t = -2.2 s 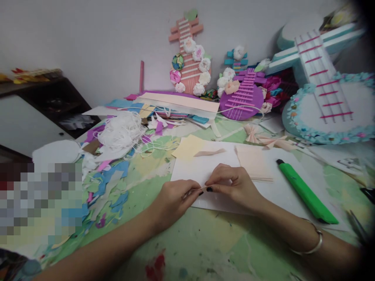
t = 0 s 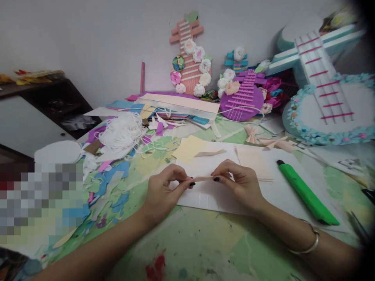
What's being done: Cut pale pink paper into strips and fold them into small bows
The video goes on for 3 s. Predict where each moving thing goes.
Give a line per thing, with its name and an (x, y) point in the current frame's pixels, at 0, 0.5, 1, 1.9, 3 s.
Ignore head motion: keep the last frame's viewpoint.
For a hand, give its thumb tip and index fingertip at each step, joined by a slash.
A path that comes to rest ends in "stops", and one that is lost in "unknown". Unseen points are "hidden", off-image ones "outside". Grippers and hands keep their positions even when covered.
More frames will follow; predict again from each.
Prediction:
pale pink folded paper strip: (202, 179) (204, 188) (201, 183) (201, 171) (205, 156)
left hand: (191, 180)/(186, 180) (201, 191)/(204, 191) (195, 184)/(198, 186) (187, 174)/(184, 172) (184, 168)/(184, 164)
right hand: (215, 175)/(213, 177) (208, 186)/(204, 190) (209, 183)/(206, 182) (220, 171)/(214, 170) (219, 158)/(217, 154)

